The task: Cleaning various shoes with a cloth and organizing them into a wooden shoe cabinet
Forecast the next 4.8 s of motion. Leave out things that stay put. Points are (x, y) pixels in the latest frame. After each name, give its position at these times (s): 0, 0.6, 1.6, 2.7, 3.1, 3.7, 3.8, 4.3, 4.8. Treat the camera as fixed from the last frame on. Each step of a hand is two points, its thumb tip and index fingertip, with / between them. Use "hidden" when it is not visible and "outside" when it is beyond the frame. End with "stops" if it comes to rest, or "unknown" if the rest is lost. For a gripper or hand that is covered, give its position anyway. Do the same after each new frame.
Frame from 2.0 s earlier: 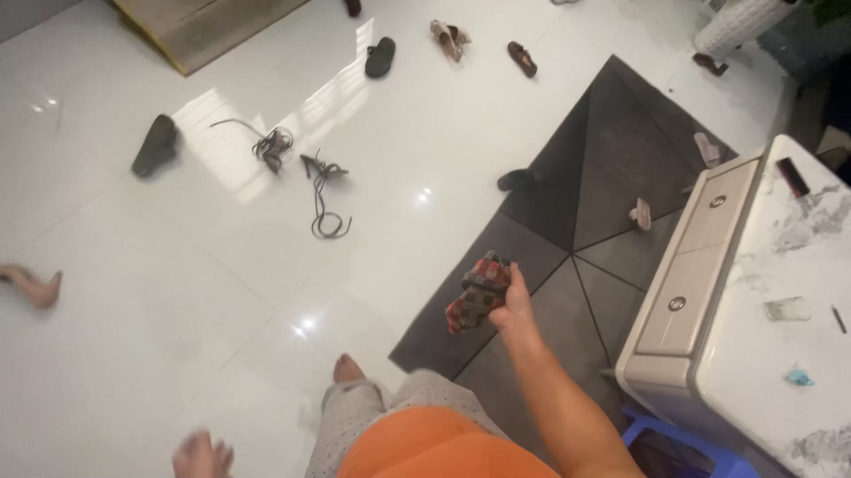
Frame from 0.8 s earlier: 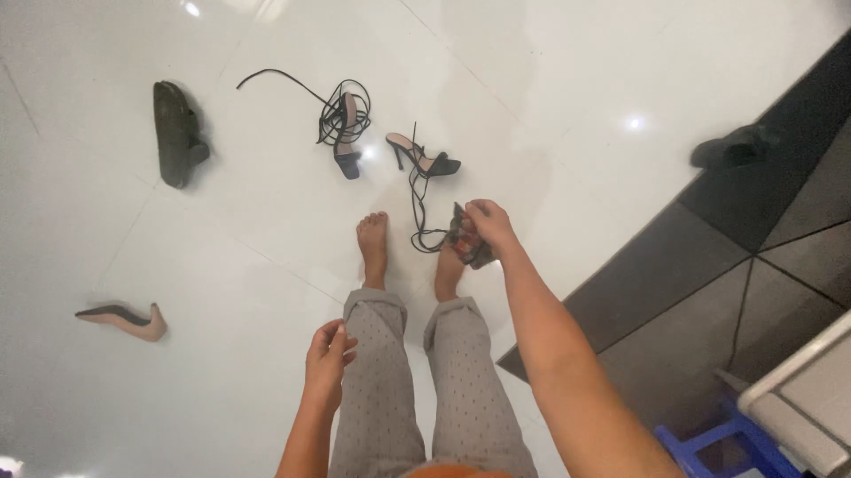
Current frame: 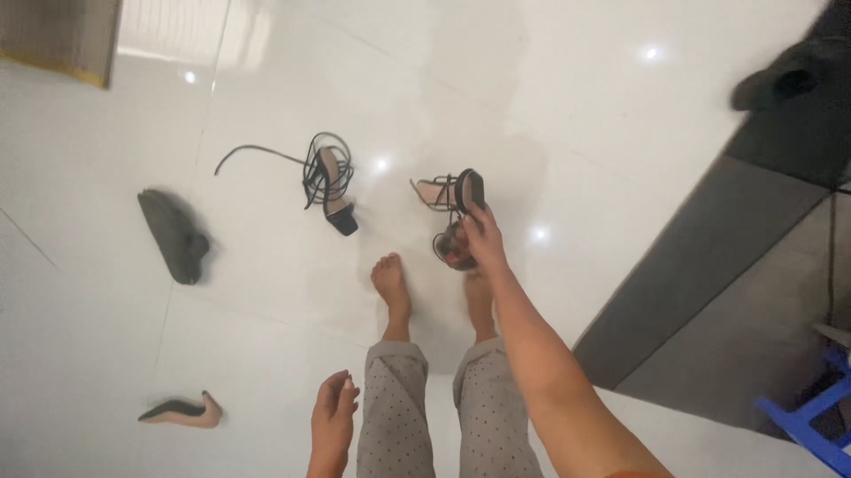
red and green checked cloth: (456, 246) outside outside outside outside outside outside outside outside
black strappy heeled sandal: (449, 193) outside outside outside outside outside outside outside outside
left hand: (349, 381)/(347, 378) outside unknown
right hand: (473, 216)/(471, 206) outside outside outside outside outside outside outside outside

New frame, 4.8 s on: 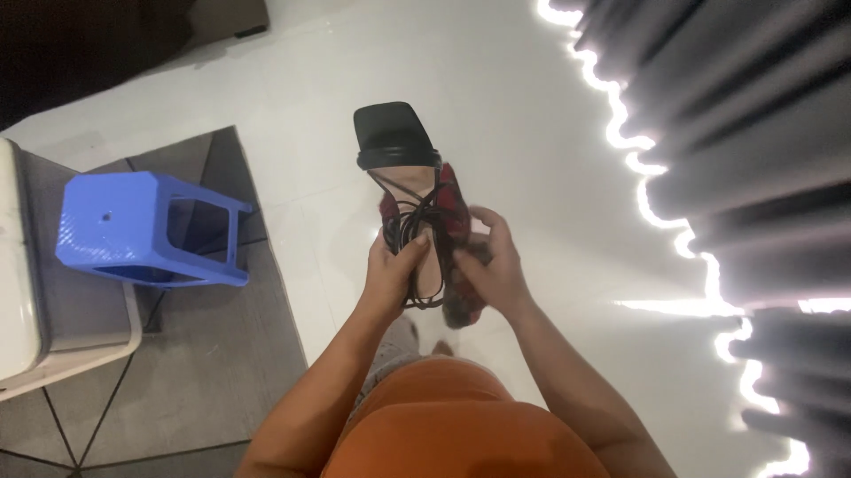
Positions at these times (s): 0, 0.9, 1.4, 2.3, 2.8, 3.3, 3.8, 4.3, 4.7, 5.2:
red and green checked cloth: (464, 289) outside outside outside outside outside outside outside outside outside
black strappy heeled sandal: (406, 193) outside outside outside outside outside outside outside outside outside
left hand: (422, 236)/(423, 224) outside outside outside outside outside outside outside outside outside
right hand: (460, 253)/(469, 224) outside outside outside outside outside outside outside outside outside

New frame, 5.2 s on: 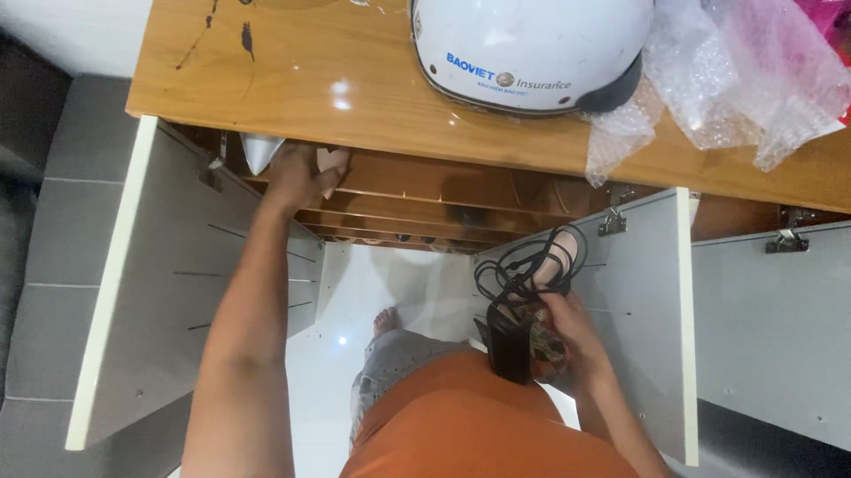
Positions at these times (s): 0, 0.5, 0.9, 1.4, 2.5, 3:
red and green checked cloth: (547, 349) (508, 312) (472, 289) (484, 321) (470, 321) (475, 316)
black strappy heeled sandal: (529, 299) (487, 266) (442, 249) (417, 190) (422, 173) (413, 175)
left hand: (340, 177)/(322, 139) (436, 240)/(416, 192) (444, 253)/(440, 233) (408, 153)/(395, 138) (445, 204)/(425, 155) (429, 207)/(421, 157)
right hand: (541, 282)/(527, 285) (497, 250)/(496, 259) (448, 226)/(446, 236) (467, 273)/(463, 259) (448, 277)/(443, 269) (452, 272)/(455, 254)

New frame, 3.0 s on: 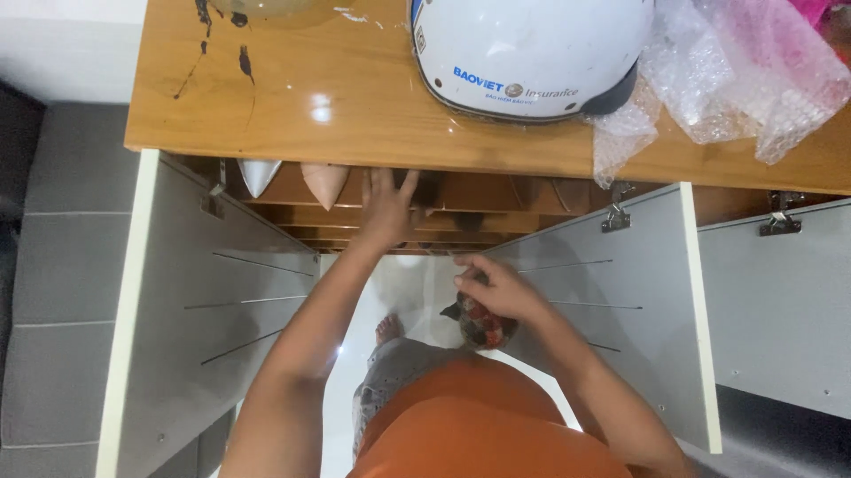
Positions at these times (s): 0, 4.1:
red and green checked cloth: (484, 323) outside
left hand: (428, 217)/(416, 167) outside
right hand: (458, 281)/(458, 262) outside

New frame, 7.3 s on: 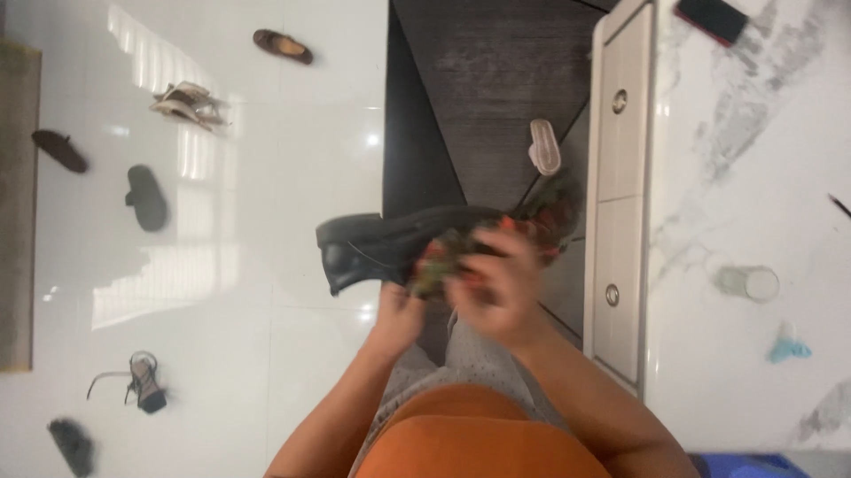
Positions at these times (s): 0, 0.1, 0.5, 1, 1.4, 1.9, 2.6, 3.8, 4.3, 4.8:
red and green checked cloth: (499, 243) (509, 280) (467, 390) outside outside outside outside outside outside outside
black leather lace-up shoe: (399, 247) (378, 276) (355, 333) (393, 423) outside outside outside outside outside outside
left hand: (425, 282)/(435, 271) (423, 317)/(434, 302) (355, 392)/(366, 385) outside outside outside outside outside outside outside
right hand: (458, 275)/(470, 257) (413, 299)/(423, 274) (467, 377)/(485, 365) outside outside outside outside outside outside outside

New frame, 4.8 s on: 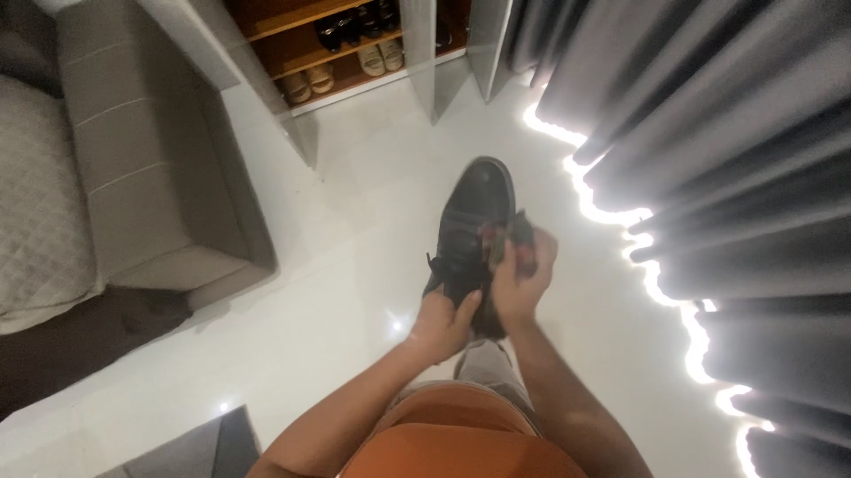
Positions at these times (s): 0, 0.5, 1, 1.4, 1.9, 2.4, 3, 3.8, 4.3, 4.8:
red and green checked cloth: (511, 247) (560, 106) (475, 67) (418, 6) outside outside outside outside outside outside
black leather lace-up shoe: (472, 239) (474, 135) (402, 40) outside outside outside outside outside outside outside
left hand: (471, 293)/(465, 299) (477, 170)/(480, 169) (376, 40)/(387, 28) (358, 5)/(348, 1) outside outside outside outside outside outside
right hand: (512, 241)/(528, 228) (508, 124)/(517, 96) (461, 80)/(457, 50) (405, 17)/outside outside outside outside outside outside outside

